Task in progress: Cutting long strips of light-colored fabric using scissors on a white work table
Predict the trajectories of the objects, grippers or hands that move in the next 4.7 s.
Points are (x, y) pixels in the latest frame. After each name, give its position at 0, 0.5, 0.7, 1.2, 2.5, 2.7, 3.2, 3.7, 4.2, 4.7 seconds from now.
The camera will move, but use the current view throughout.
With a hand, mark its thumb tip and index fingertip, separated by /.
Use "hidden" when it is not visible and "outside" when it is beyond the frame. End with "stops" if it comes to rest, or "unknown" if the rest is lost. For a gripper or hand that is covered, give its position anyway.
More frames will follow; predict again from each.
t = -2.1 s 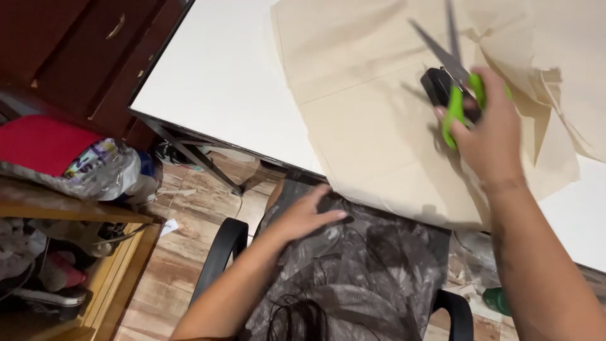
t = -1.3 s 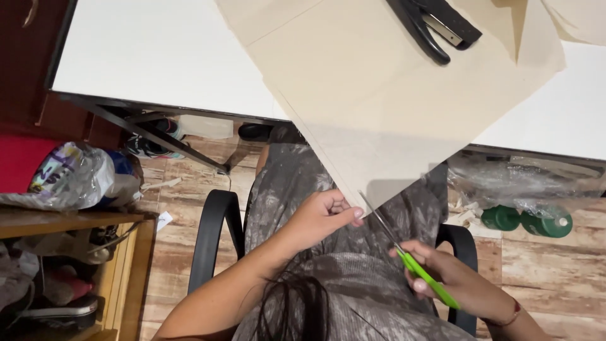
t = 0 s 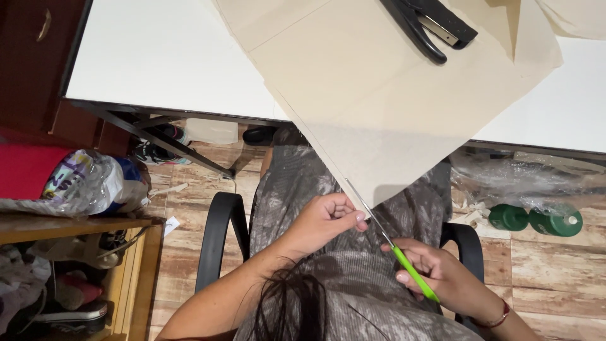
green-handled scissors: (391, 244) (373, 221) (375, 222) (374, 221) (347, 181) (347, 178) (345, 179) (334, 160) (330, 156) (320, 134)
large cream fabric sheet: (383, 85) (383, 80) (384, 79) (386, 76) (383, 59) (381, 57) (379, 50) (378, 38) (372, 34) (364, 20)
left hand: (362, 216)/(363, 219) (361, 217)/(359, 222) (360, 218)/(357, 224) (361, 219)/(361, 224) (348, 221)/(339, 227) (350, 223)/(335, 228) (356, 229)/(357, 225) (354, 228)/(334, 234) (351, 229)/(344, 231) (346, 229)/(335, 233)
right hand: (396, 276)/(382, 248) (377, 250)/(363, 227) (377, 250)/(366, 228) (376, 249)/(366, 224) (346, 212)/(335, 195) (345, 206)/(335, 189) (345, 209)/(333, 190) (334, 185)/(325, 173) (330, 186)/(319, 175) (316, 158)/(305, 154)

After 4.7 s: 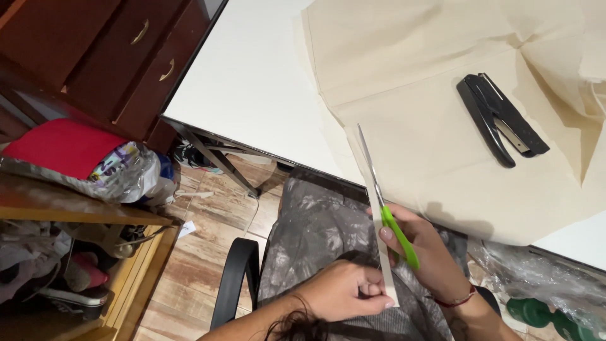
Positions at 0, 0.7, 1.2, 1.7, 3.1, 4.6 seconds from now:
green-handled scissors: (383, 204) (374, 183) (374, 175) (370, 169) (363, 144) (386, 163)
large cream fabric sheet: (447, 114) (447, 102) (447, 96) (447, 95) (454, 89) (461, 84)
narrow cream fabric strip: (382, 246) (375, 246) (376, 247) (374, 244) (366, 233) (335, 200)
left hand: (389, 302)/(375, 302) (387, 302)/(370, 305) (384, 302)/(376, 302) (383, 305)/(370, 301) (361, 305)/(374, 305) (345, 278)/(347, 276)
right hand: (377, 228)/(361, 216) (371, 209)/(359, 202) (370, 203)/(360, 194) (370, 199)/(361, 183) (361, 164)/(350, 154) (405, 185)/(372, 186)

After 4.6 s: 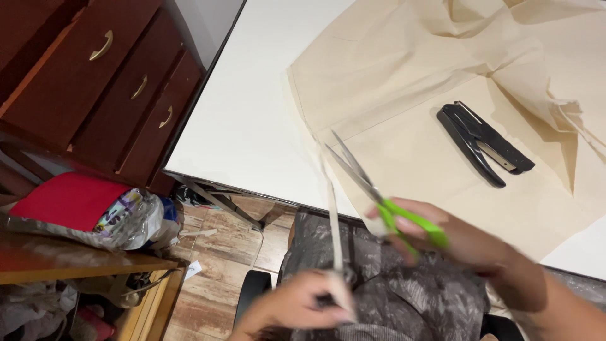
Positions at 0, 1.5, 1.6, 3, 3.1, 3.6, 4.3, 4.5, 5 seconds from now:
green-handled scissors: (377, 196) (603, 168) (568, 130) (580, 142) (578, 140) (483, 105) (456, 277) (436, 250) (420, 236)
large cream fabric sheet: (436, 118) (523, 116) (527, 107) (473, 137) stops
black stapler: (482, 143) (590, 182) (559, 144) (571, 151) (566, 150) (476, 119) (488, 124) stops
narrow cream fabric strip: (335, 232) hidden hidden (356, 224) (356, 224) (387, 214) (396, 227) (396, 236) (397, 242)
left hand: (350, 317)/(352, 315) (390, 17)/(417, 27) (397, 10)/(419, 21) (287, 46)/(281, 35) (305, 67)/(298, 58) (396, 220)/(388, 220) (415, 237)/(402, 239) (417, 245)/(404, 246) (417, 246)/(404, 247)
right hand: (397, 218)/(367, 219) (598, 222)/outside (553, 181)/(572, 129) (575, 183)/(594, 139) (567, 179)/(585, 134) (481, 148)/(499, 101) (486, 298)/(453, 277) (458, 274)/(423, 264) (432, 265)/(409, 250)

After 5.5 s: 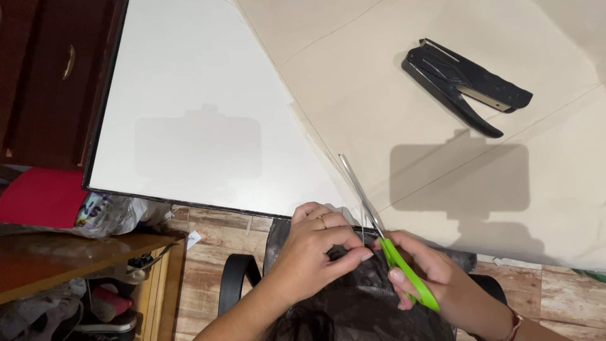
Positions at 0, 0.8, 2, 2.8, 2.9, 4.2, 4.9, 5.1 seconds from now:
green-handled scissors: (381, 233) (374, 215) (362, 185) (354, 176) (347, 165) (322, 134) (314, 122) (306, 108)
narrow cream fabric strip: (363, 227) (360, 226) (358, 226) (354, 226) (353, 223) (343, 204) (341, 200) (338, 193)
left hand: (370, 251)/(357, 253) (372, 258)/(357, 258) (369, 264)/(354, 260) (367, 272)/(351, 266) (368, 270)/(351, 268) (364, 274)/(347, 272) (363, 279)/(344, 277) (362, 270)/(338, 279)
right hand: (390, 271)/(375, 248) (380, 251)/(364, 228) (367, 214)/(352, 203) (356, 206)/(347, 194) (343, 196)/(341, 197) (322, 158)/(331, 172) (313, 148)/(311, 159) (308, 129)/(300, 142)

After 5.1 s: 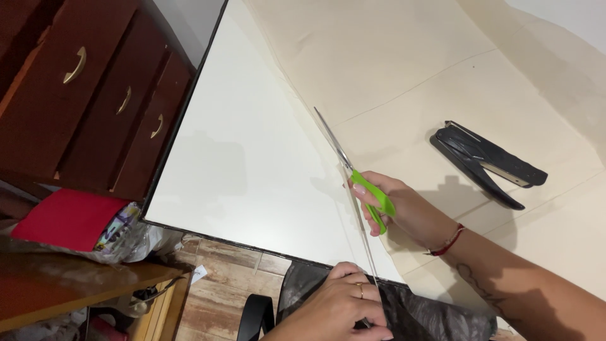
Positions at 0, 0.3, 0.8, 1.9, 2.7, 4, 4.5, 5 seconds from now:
green-handled scissors: (350, 169) (349, 169) (345, 166) (331, 146) (321, 132) (307, 112) (346, 149) (478, 155)
black stapler: (486, 161) (486, 161) (486, 161) (486, 161) (486, 161) (486, 161) (486, 161) (467, 157)
narrow cream fabric strip: (365, 244) (363, 242) (359, 237) (353, 227) (350, 220) (345, 214) (298, 195) (156, 104)
left hand: (396, 325)/(372, 333) (396, 328)/(374, 334) (392, 326)/(370, 335) (381, 306)/(376, 323) (354, 292)/(363, 276) (361, 294)/(369, 287) (326, 287)/(322, 281) (137, 61)/(90, 28)
right hand: (353, 187)/(341, 196) (350, 192)/(338, 191) (346, 187)/(333, 187) (328, 162)/(324, 172) (317, 145)/(321, 160) (304, 126)/(311, 141) (357, 171)/(344, 168) (463, 191)/(484, 144)

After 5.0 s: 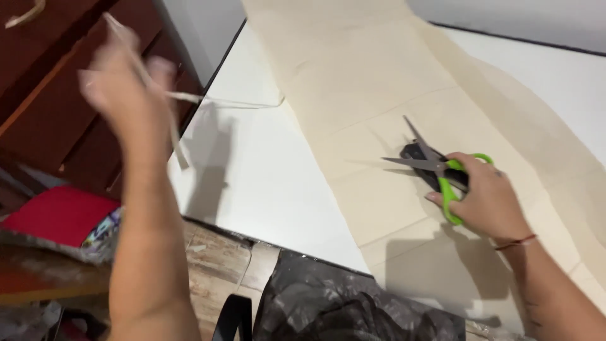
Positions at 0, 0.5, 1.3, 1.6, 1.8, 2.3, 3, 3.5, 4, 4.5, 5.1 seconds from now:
green-handled scissors: (439, 167) (497, 205) (448, 132) (467, 143) (474, 145) (486, 151) (488, 147) (558, 176) (572, 181) stops
large cream fabric sheet: (417, 142) (429, 160) (425, 157) (436, 154) (445, 142) (446, 119) (440, 139) (529, 140) stops
black stapler: (431, 169) (483, 210) (439, 148) (455, 155) (460, 155) (472, 159) (474, 155) (492, 159) stops
narrow cream fabric strip: (175, 96) (301, 153) (301, 153) (301, 153) (301, 153) (301, 153) (301, 153) (301, 153) hidden hidden hidden
left hand: (163, 65)/(131, 35) (379, 234)/(388, 197) (277, 120)/(283, 118) (321, 80)/(317, 80) (328, 32)/(337, 36) outside (308, 86)/(294, 68) (368, 121)/(368, 97) (364, 123)/(369, 94) (363, 130)/(371, 98) (363, 130)/(373, 97)
right hand: (427, 197)/(445, 158) (482, 237)/(497, 200) (432, 163)/(459, 132) (447, 173)/(472, 143) (455, 176)/(479, 143) (465, 183)/(493, 148) (467, 176)/(498, 141) (570, 207)/(570, 179) outside outside outside

